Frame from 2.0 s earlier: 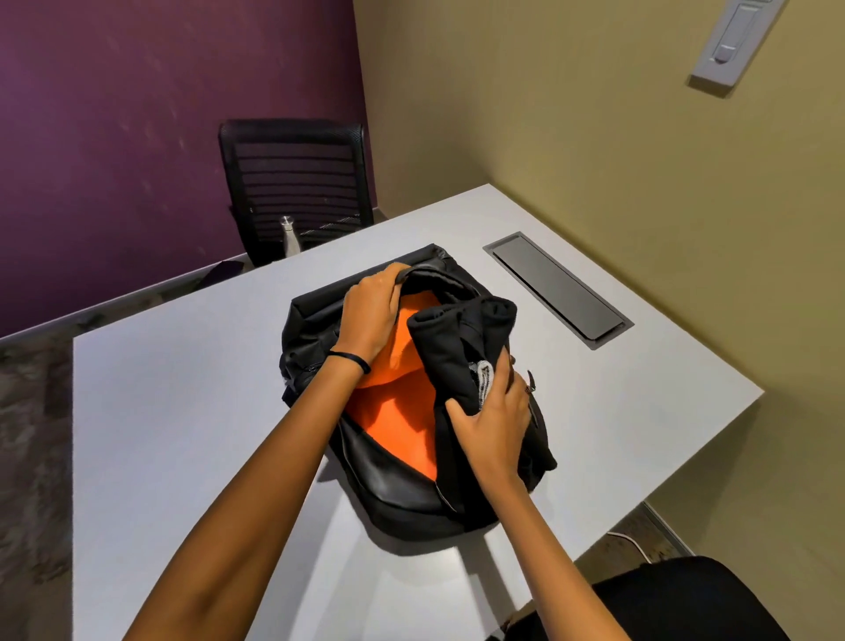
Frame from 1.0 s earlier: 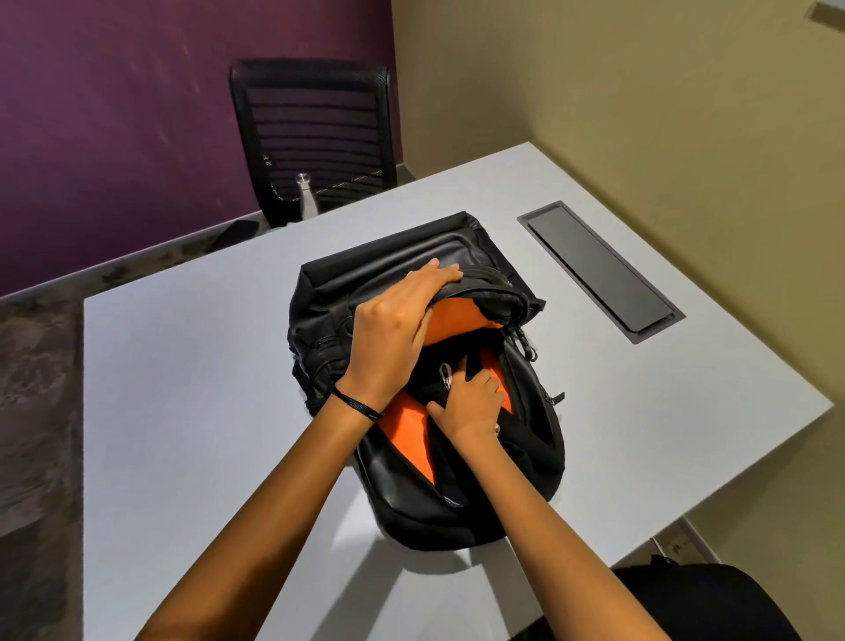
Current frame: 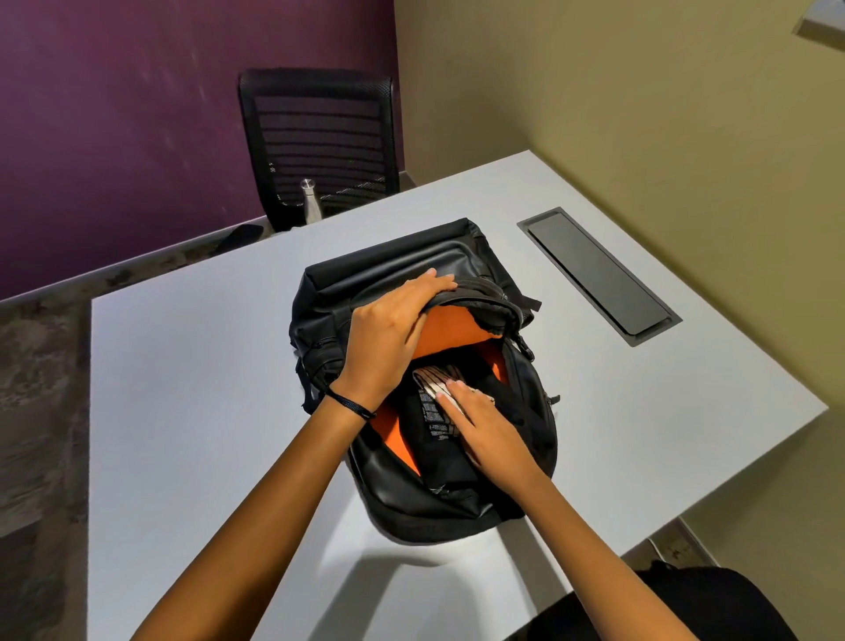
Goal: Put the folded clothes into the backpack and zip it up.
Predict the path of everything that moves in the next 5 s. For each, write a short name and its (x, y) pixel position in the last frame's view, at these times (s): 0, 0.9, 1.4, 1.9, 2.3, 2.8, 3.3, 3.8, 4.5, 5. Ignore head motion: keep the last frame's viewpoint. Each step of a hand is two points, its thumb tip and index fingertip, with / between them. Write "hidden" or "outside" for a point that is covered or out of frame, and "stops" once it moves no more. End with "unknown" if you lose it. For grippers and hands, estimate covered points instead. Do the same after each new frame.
black backpack with orange lining: (422, 374) (415, 384) (412, 386) (411, 384) (409, 383) (404, 363) (410, 365) (411, 368) (412, 379) (412, 380)
folded black and striped clothes: (452, 420) (447, 431) (451, 433) (439, 434) (442, 428) (441, 428) (440, 428) (430, 432) (446, 468) (446, 468)
left hand: (421, 301)/(446, 274) (409, 319)/(428, 290) (407, 310)/(426, 282) (407, 308)/(427, 281) (412, 307)/(429, 284) (455, 340)/(477, 313) (431, 344)/(455, 323) (426, 370)/(454, 346) (436, 384)/(460, 358) (450, 434)/(484, 414)
right hand: (466, 418)/(443, 388) (433, 428)/(435, 379) (481, 395)/(484, 381) (469, 416)/(457, 388) (409, 439)/(424, 387) unknown

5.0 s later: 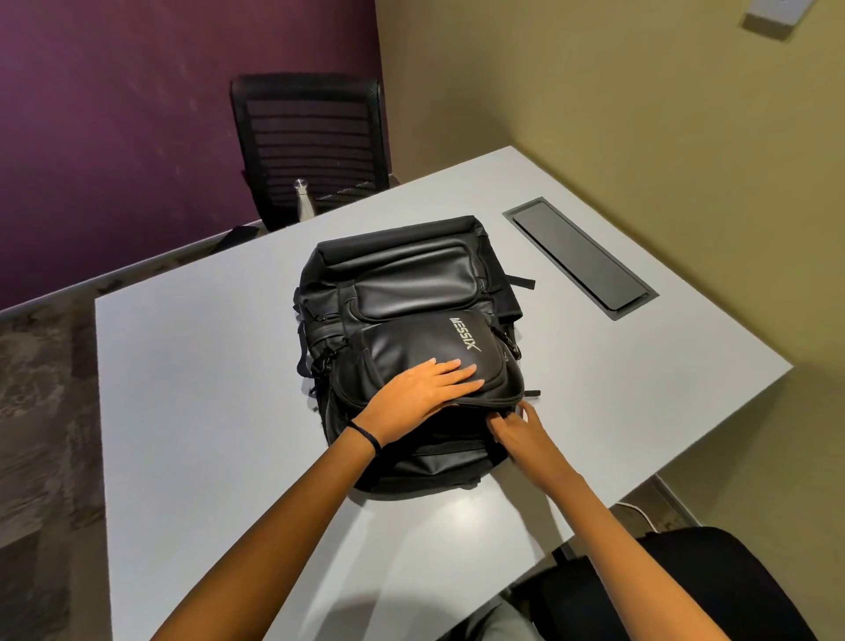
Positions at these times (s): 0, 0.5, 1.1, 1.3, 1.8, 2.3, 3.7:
left hand: (449, 394)/(479, 374) (447, 382)/(477, 360) (459, 394)/(485, 371) (457, 399)/(481, 377) (408, 441)/(428, 412) (326, 405)/(319, 390) (325, 385)/(329, 406)
right hand: (497, 433)/(486, 414) (499, 494)/(485, 481) (475, 495)/(481, 485) (408, 466)/(409, 450) (400, 477)/(388, 467) (364, 415)/(354, 391) (351, 384)/(342, 361)

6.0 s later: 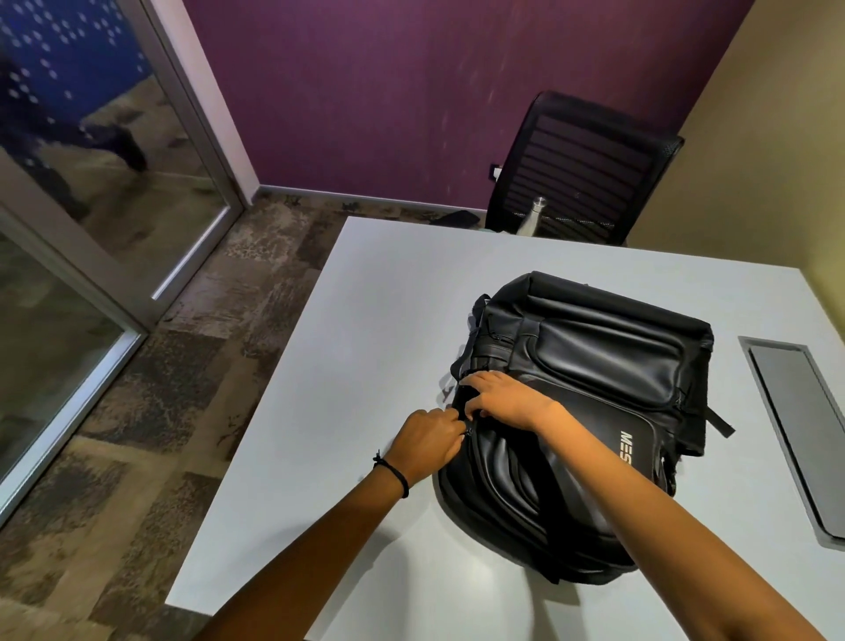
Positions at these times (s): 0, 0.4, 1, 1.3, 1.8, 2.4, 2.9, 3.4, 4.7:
black backpack with orange lining: (578, 420) (574, 420) (566, 423) (561, 425) (556, 427) (555, 425) (558, 421) (563, 416) (567, 409)
left hand: (453, 447)/(450, 446) (453, 492)/(450, 492) (469, 478)/(466, 479) (468, 486)/(460, 498) (491, 457)/(463, 477) (481, 457)/(459, 474) (511, 539)/(572, 513) (493, 498)/(551, 505) (562, 548)/(607, 539)
right hand: (478, 409)/(468, 411) (479, 405)/(471, 409) (495, 475)/(472, 460) (472, 500)/(475, 499) (476, 501)/(473, 506) (542, 591)/(537, 562) (532, 554)/(528, 551) (564, 573)/(553, 583) (654, 576)/(649, 602)

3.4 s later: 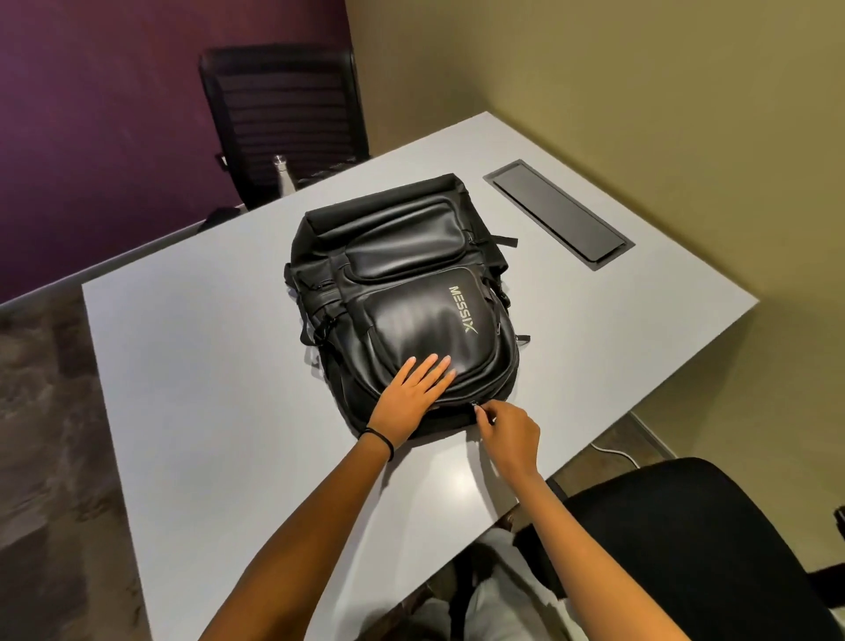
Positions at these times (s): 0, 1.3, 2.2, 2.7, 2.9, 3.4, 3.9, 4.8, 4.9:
left hand: (405, 404)/(444, 372) (471, 394)/(491, 362) (496, 378)/(495, 353) (493, 380)/(494, 360) (497, 371)/(495, 360) (492, 384)/(495, 367) (493, 391)/(495, 366) (383, 435)/(412, 360) (382, 426)/(413, 359)
right hand: (480, 406)/(479, 419) (529, 359)/(537, 377) (528, 334)/(534, 349) (519, 320)/(523, 326) (514, 315)/(521, 321) (512, 308)/(513, 310) (506, 303)/(508, 307) (520, 401)/(499, 342) (523, 402)/(499, 342)

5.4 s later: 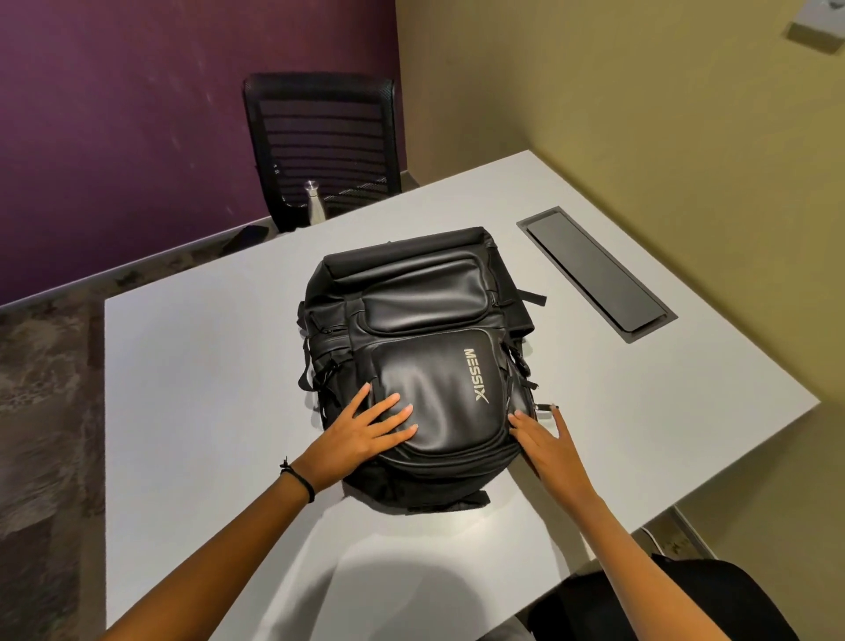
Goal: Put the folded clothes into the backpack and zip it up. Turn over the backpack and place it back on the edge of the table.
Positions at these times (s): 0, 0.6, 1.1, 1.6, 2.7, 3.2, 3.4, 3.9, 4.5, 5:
black backpack with orange lining: (417, 365) (444, 284) (511, 268) (626, 289) (740, 293) (742, 300) (746, 299) (740, 304) (744, 305) (755, 305)
left hand: (367, 429)/(415, 417) (378, 205)/(387, 185) (442, 148)/(457, 146) (553, 169)/(561, 161) (768, 126)/(783, 110) (778, 265)/(783, 221) (774, 269)/(776, 229) (775, 268)/(770, 232) (737, 295)/(736, 264) (662, 350)/(674, 322)
right hand: (530, 452)/(513, 419) (570, 235)/(561, 218) (652, 193)/(653, 176) (820, 217)/(821, 201) outside outside outside outside (835, 280)/outside (762, 332)/(805, 307)

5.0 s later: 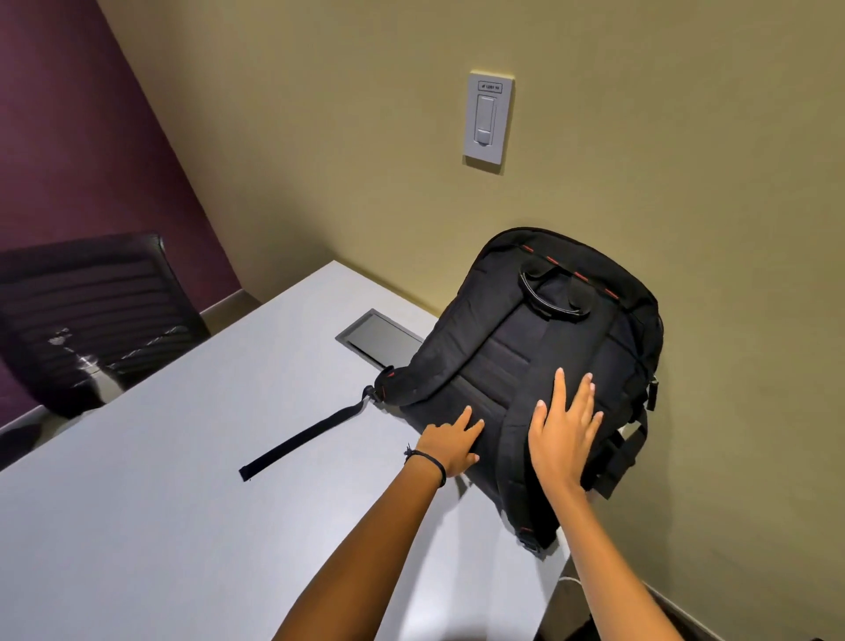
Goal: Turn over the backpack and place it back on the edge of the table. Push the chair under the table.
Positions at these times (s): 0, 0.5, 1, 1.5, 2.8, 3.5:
black mesh office chair with armrests: (638, 629) (638, 629) (638, 629) (638, 629) outside outside
left hand: (476, 452)/(480, 415) (382, 564)/(392, 541) outside outside outside unknown
right hand: (543, 408)/(563, 376) (485, 543)/(465, 524) outside outside unknown

